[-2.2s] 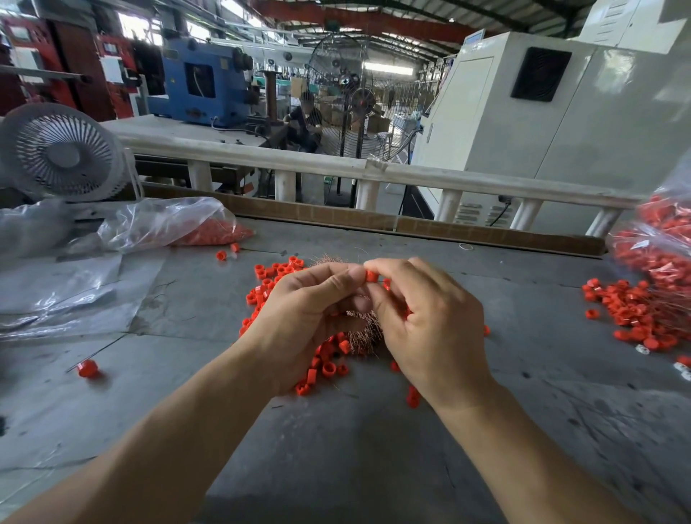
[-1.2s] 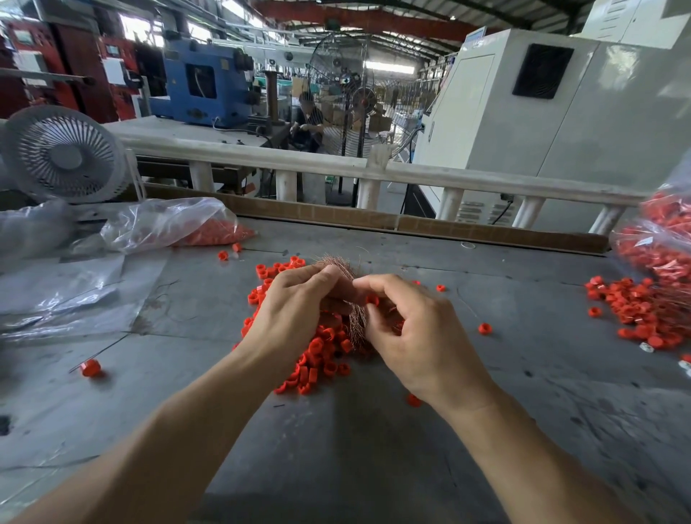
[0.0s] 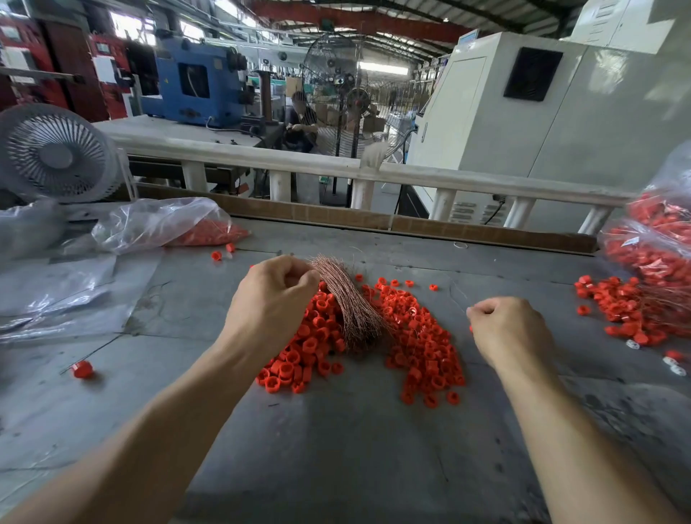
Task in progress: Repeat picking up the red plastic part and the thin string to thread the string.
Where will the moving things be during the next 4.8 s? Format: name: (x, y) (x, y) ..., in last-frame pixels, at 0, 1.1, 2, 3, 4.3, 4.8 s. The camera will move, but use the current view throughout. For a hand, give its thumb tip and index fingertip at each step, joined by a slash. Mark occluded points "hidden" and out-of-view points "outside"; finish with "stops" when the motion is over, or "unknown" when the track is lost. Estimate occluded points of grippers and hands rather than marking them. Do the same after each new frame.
red plastic seal cap: hidden hidden hidden (355, 267) (364, 280) (365, 278)
thin copper string: hidden (390, 309) (476, 243) (402, 265) (372, 284) (372, 284)
left hand: (314, 270)/(319, 283) (316, 306)/(308, 299) (312, 294)/(310, 287) (353, 279)/(356, 255) (360, 290)/(376, 268) (359, 287)/(378, 265)
right hand: (476, 311)/(472, 322) (395, 306)/(402, 311) (488, 242)/(482, 243) (415, 263)/(407, 256) (377, 287)/(371, 281) (378, 287)/(375, 283)

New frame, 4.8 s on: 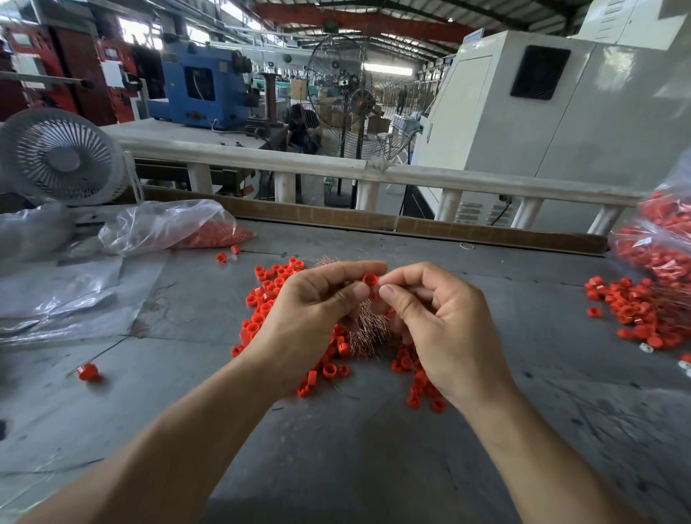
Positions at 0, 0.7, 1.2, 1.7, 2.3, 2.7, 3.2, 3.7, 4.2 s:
left hand: (364, 289)/(383, 267) (363, 293)/(382, 269) (367, 297)/(375, 277) (361, 287)/(376, 271) (361, 285)/(376, 272) (362, 274)/(375, 271) (359, 288)/(376, 275) stops

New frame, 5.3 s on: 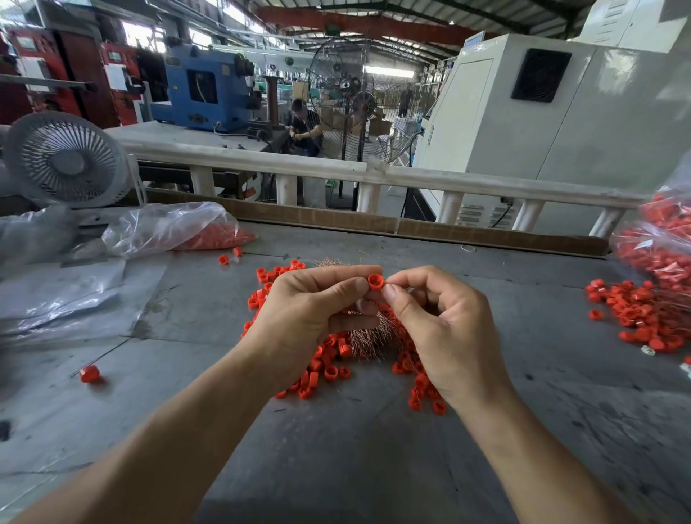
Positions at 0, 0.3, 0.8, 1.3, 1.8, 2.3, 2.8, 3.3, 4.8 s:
red plastic seal cap: (376, 281) (375, 282) (373, 282) (375, 281) (373, 281) (374, 282) (371, 275) (365, 274) (347, 267)
thin copper string: (383, 285) (383, 286) (382, 286) (382, 286) (382, 286) (382, 286) (386, 287) (384, 285) (360, 277)
left hand: (362, 286)/(378, 276) (360, 284)/(378, 274) (360, 287)/(379, 275) (361, 287)/(378, 276) (359, 287)/(376, 276) (360, 290)/(377, 278) (364, 284)/(377, 277) (357, 277)/(368, 271) (344, 273)/(353, 261)
right hand: (389, 288)/(384, 290) (387, 290)/(384, 291) (387, 288)/(383, 290) (386, 287)/(382, 290) (387, 286)/(384, 289) (387, 287)/(382, 289) (396, 287)/(382, 277) (399, 289)/(394, 276) (423, 323)/(421, 319)

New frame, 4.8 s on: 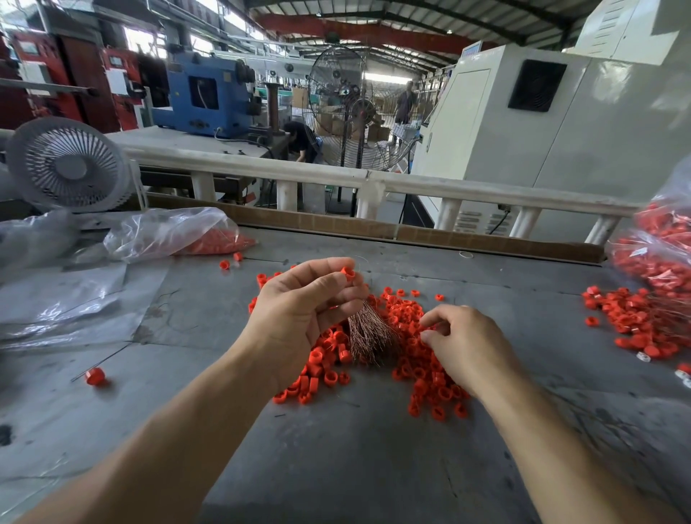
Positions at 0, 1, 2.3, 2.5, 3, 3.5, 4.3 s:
red plastic seal cap: (348, 273) (358, 279) (373, 289) (376, 291) (375, 293) stops
small red plastic insert: hidden (408, 289) (387, 284) (380, 287) (377, 291) hidden hidden
thin copper string: (361, 283) (368, 288) (376, 301) (376, 303) (374, 304) (369, 305) (365, 305)
left hand: (344, 279)/(353, 267) (353, 286)/(361, 273) (368, 297)/(378, 285) (373, 298)/(380, 287) (370, 298)/(378, 288) (373, 299)/(383, 292) (366, 293)/(378, 298)
right hand: (421, 329)/(420, 325) (411, 290)/(410, 285) (390, 290)/(390, 284) (383, 295)/(383, 291) (383, 300)/(380, 292) (381, 298)/(385, 288) (373, 301)/(379, 291)

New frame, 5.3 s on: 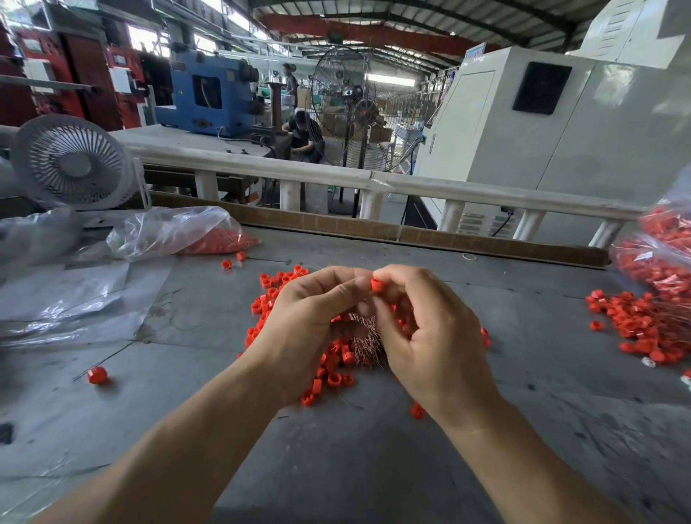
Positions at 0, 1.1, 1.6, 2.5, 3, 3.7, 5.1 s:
red plastic seal cap: (377, 284) (370, 315) (442, 292) hidden hidden hidden hidden
thin copper string: (365, 296) (351, 301) (442, 268) hidden hidden hidden hidden
thin copper string: hidden hidden hidden hidden (392, 327) (367, 308) (427, 267)
left hand: (364, 284)/(374, 287) (341, 274)/(348, 281) (342, 278)/(351, 275) (327, 311)/(328, 312) (335, 323)/(335, 323) (364, 316)/(378, 312) (342, 314)/(336, 303)
right hand: (374, 295)/(380, 279) (368, 323)/(364, 307) (440, 293)/(440, 287) (431, 313)/(434, 320) (397, 326)/(401, 333) (375, 307)/(377, 304) (438, 271)/(433, 269)

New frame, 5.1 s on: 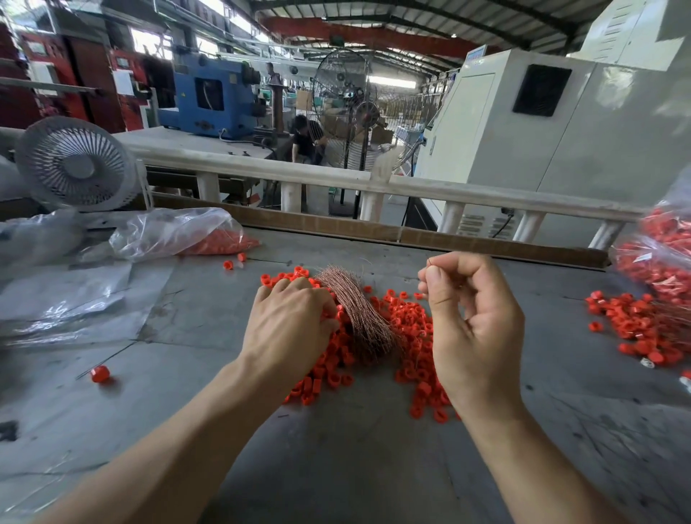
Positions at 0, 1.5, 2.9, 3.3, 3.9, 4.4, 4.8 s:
thin copper string: (425, 267) (381, 292) (382, 294) (384, 293) stops
left hand: (342, 314)/(337, 304) (373, 300)/(372, 281) (370, 299)/(375, 280) (362, 291)/(377, 280) (365, 297)/(377, 283) (367, 294)/(379, 283) (365, 291)/(375, 280)
right hand: (436, 271)/(431, 270) (385, 295)/(382, 290) (387, 298)/(386, 301) (389, 296)/(388, 299) (396, 294)/(385, 295) (407, 291)/(388, 277) (397, 296)/(389, 265)

